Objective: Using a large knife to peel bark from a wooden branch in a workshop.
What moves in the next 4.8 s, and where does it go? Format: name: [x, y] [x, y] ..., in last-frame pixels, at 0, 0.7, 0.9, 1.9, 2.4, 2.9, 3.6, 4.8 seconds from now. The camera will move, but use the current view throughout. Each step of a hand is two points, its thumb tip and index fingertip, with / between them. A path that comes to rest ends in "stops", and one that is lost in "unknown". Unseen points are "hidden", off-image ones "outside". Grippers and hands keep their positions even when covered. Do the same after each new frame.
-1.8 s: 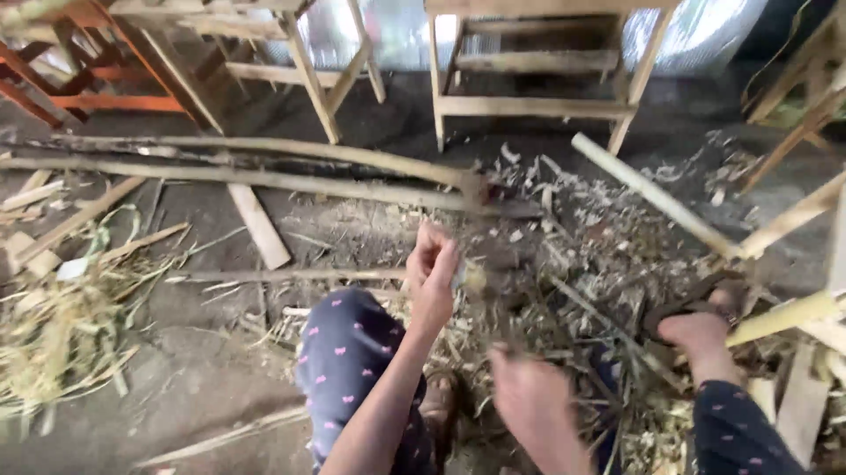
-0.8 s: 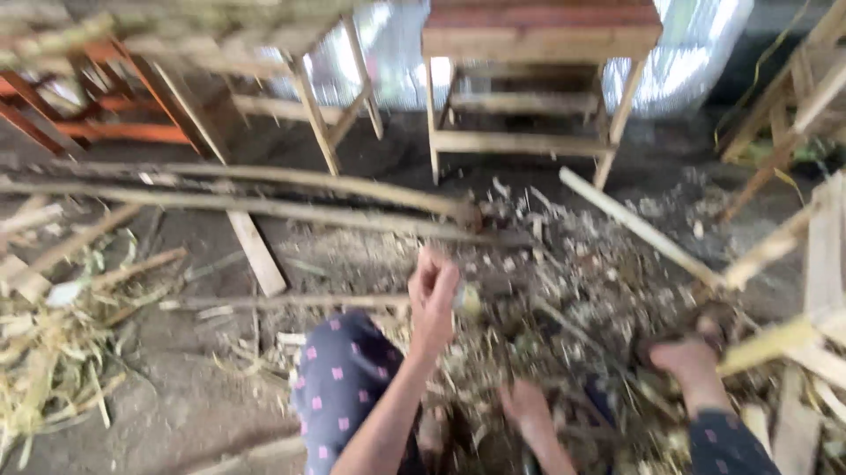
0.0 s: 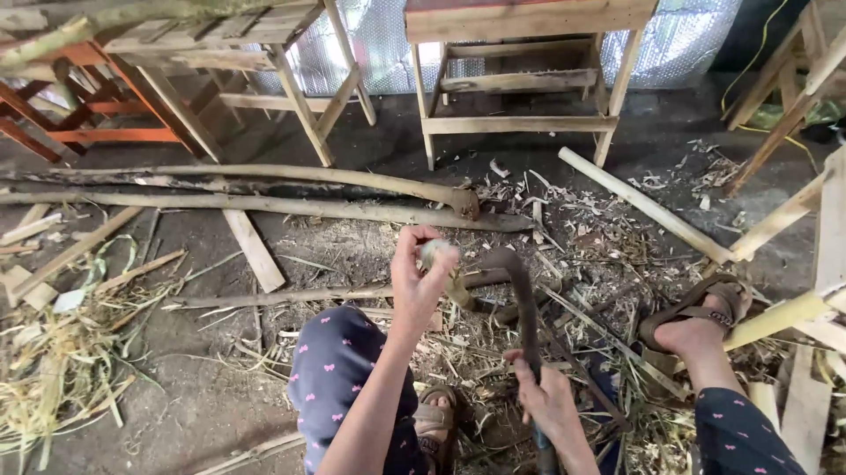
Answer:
large curved knife: [527, 323] [484, 327] [474, 332] [468, 330] [452, 371] [489, 348] [481, 347] [476, 337]
short pale wooden branch: [449, 277] [463, 300] [458, 300] [456, 299] [463, 311] [452, 304] [455, 309] [444, 308]
left hand: [452, 251]/[445, 246] [418, 276]/[428, 275] [418, 283]/[425, 278] [417, 294]/[417, 288] [422, 299]/[425, 299] [414, 283]/[421, 283] [427, 294]/[434, 295] [417, 294]/[421, 292]
right hand: [518, 362]/[502, 368] [488, 380]/[477, 374] [477, 388]/[470, 380] [476, 401]/[476, 386] [474, 414]/[481, 402] [493, 412]/[486, 415] [488, 389]/[490, 401] [483, 388]/[475, 382]

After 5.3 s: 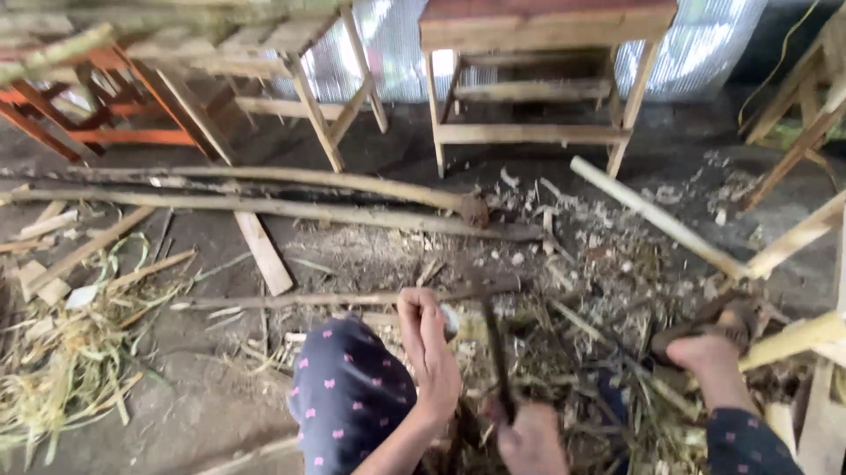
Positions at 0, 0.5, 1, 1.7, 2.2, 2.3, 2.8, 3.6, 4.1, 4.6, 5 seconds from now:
large curved knife: [497, 356] [527, 351] [489, 355] [482, 350] [488, 355] [514, 381] [555, 386] [536, 423] stops
short pale wooden branch: [465, 321] [463, 319] [455, 317] [461, 314] [462, 322] [458, 334] [489, 323] [531, 341] [480, 292] [526, 265] [552, 259]
long strip of bark: hidden hidden hidden hidden hidden hidden [514, 340] [543, 363] [635, 364] [601, 378] [564, 362]
left hand: [434, 310]/[438, 309] [434, 301]/[439, 299] [423, 298]/[429, 296] [428, 302]/[434, 300] [425, 307]/[438, 307] [415, 310]/[429, 305] [480, 302]/[488, 304] [528, 310]/[534, 315] [457, 247]/[469, 248] [538, 241]/[536, 217] [575, 266]/[541, 246]
right hand: [506, 407]/[494, 405] [502, 420]/[492, 436] [493, 406]/[502, 419] [498, 417]/[490, 424] [493, 418]/[487, 429] [511, 408]/[515, 436] [551, 419]/[575, 411] [542, 363]/[544, 354] [714, 384]/[716, 387] [631, 374]/[620, 375] [559, 369]/[559, 374]

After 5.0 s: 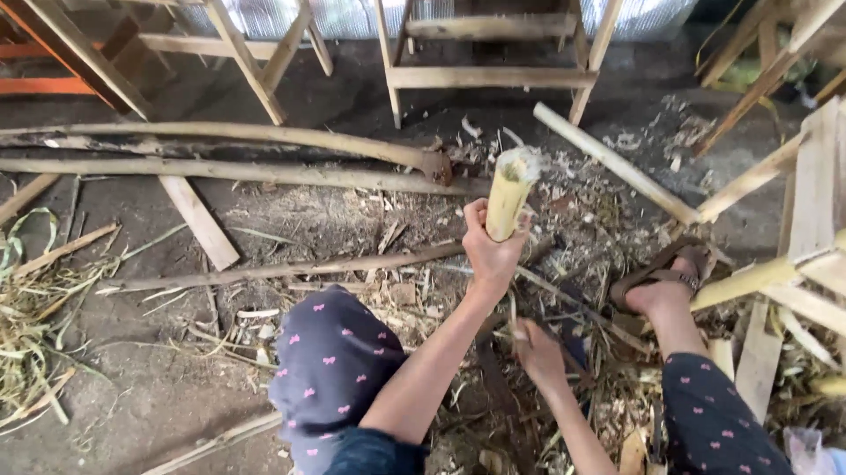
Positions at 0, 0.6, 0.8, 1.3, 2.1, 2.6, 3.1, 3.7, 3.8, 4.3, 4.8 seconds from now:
large curved knife: [497, 385] [497, 385] [497, 385] [497, 385] [483, 360] [516, 308] [480, 307] [479, 317] [474, 307] [476, 315] [493, 312]
short pale wooden branch: [504, 218] [490, 195] [488, 198] [494, 239] [445, 237] [431, 257] [437, 262] [443, 256] [434, 258] [437, 255] [446, 260]
long strip of bark: [516, 317] [695, 384] hidden hidden hidden hidden hidden hidden hidden hidden hidden
left hand: [527, 223]/[492, 203] [515, 215]/[500, 202] [521, 213]/[498, 194] [503, 250]/[495, 192] [450, 211]/[447, 183] [396, 208]/[394, 202] [421, 223]/[422, 222] [430, 230]/[431, 219] [425, 225]/[426, 217] [428, 230]/[428, 222] [422, 239]/[421, 228]
right hand: [512, 325]/[511, 327] [679, 251]/[644, 250] [646, 265]/[651, 252] [518, 286]/[539, 252] [495, 378]/[507, 368] [503, 358]/[508, 384] [490, 351]/[483, 356] [490, 355]/[482, 351] [481, 348]/[474, 345] [478, 353]/[475, 365] [509, 355]/[493, 350]

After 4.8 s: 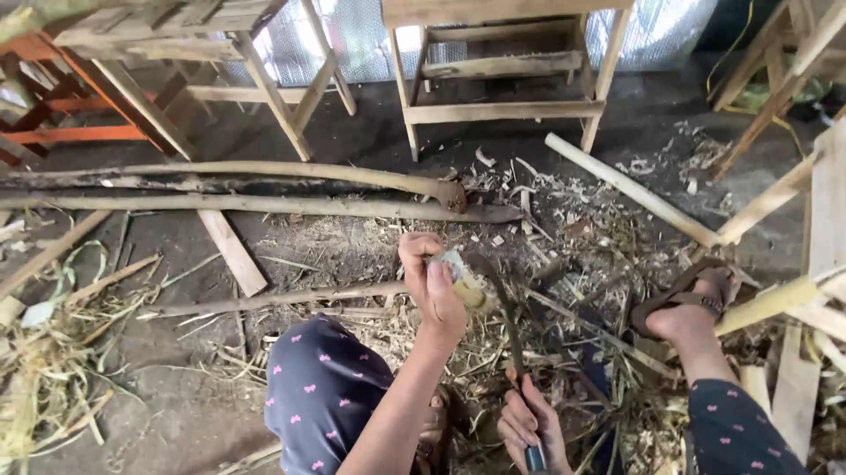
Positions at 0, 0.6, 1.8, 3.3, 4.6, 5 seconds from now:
large curved knife: [513, 336] [506, 339] [527, 311] [502, 412] stops
short pale wooden branch: [465, 284] [471, 293] [451, 276] [536, 290] [473, 266] [500, 258]
long strip of bark: hidden hidden hidden hidden [566, 358] [560, 319]
left hand: [443, 264]/[441, 254] [452, 275]/[450, 266] [429, 250]/[429, 241] [527, 273]/[540, 269] [448, 198]/[488, 220] [486, 180]/[518, 191]
right hand: [531, 381]/[515, 375] [514, 374]/[499, 366] [527, 355]/[538, 341] [534, 313]/[531, 309] [660, 321]/[655, 311] [576, 338]/[597, 356]

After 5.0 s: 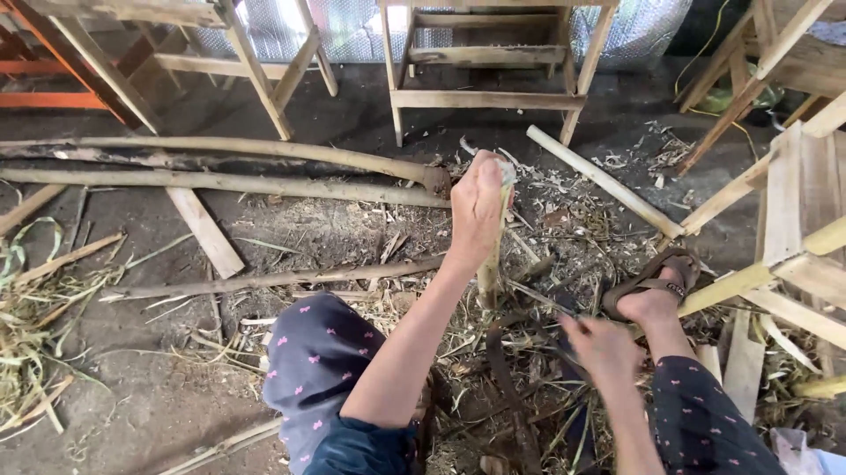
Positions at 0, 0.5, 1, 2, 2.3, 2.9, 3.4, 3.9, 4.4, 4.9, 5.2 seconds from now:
large curved knife: [509, 389] [509, 389] [509, 389] [502, 365] [524, 343] [546, 320] [588, 325] [566, 324] [541, 312] [544, 330] [564, 323]
short pale wooden branch: [496, 237] [501, 228] [508, 237] [472, 242] [445, 223] [400, 245] [377, 260] [358, 255] [355, 261] [372, 257] [381, 260]
left hand: [484, 158]/[514, 172] [501, 171]/[523, 177] [513, 178]/[538, 190] [452, 179]/[485, 196] [450, 193]/[437, 175] [340, 201]/[359, 214] [252, 220]/[271, 224] [285, 242]/[310, 230] [272, 247]/[309, 240] [301, 233]/[331, 229] [309, 236]/[348, 231]
right hand: [561, 321]/[579, 338] [499, 244]/[513, 247] [509, 243]/[518, 249] [497, 392]/[525, 357] [518, 354]/[517, 369] [516, 339]/[509, 330] [573, 338]/[569, 348] [556, 340]/[548, 356] [524, 336]/[516, 346] [525, 359]/[518, 344] [555, 342]/[551, 353]

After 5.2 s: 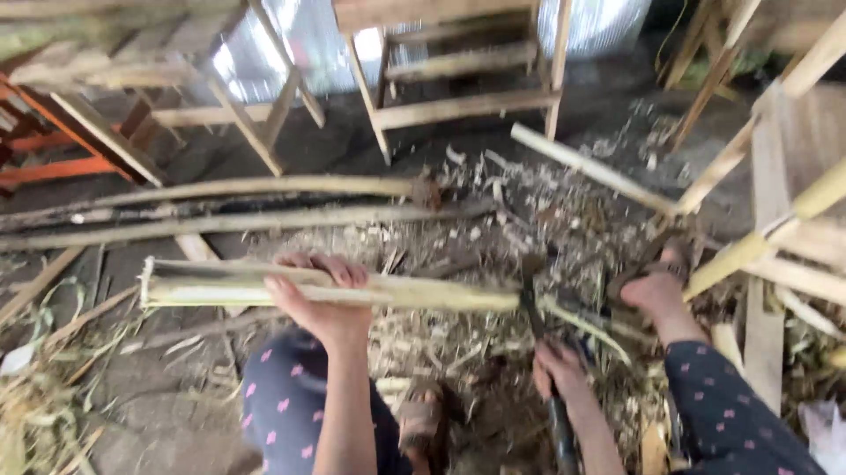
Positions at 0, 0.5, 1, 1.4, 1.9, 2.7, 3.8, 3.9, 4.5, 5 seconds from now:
large curved knife: [535, 323] [556, 329] [529, 318] [544, 314] [527, 321] [503, 333] [512, 341] [522, 351] [598, 286] [617, 225]
short pale wooden branch: [337, 288] [312, 294] [291, 329] [305, 322] [299, 321] [348, 272] [347, 264] [363, 271] [319, 159] hidden
left hand: [261, 275]/[302, 264] [185, 311]/[244, 282] [203, 349]/[263, 317] [205, 354]/[256, 299] [205, 348]/[269, 311] [359, 258]/[351, 237] [362, 257]/[356, 237] [393, 252]/[386, 243] [485, 90]/[323, 48] unknown
right hand: [542, 342]/[540, 353] [563, 336]/[550, 349] [526, 332]/[533, 342] [531, 346]/[532, 342] [518, 355]/[516, 343] [491, 365]/[515, 360] [499, 366]/[510, 385] [512, 367]/[527, 369] [663, 390]/[664, 326] [671, 286]/[653, 244]

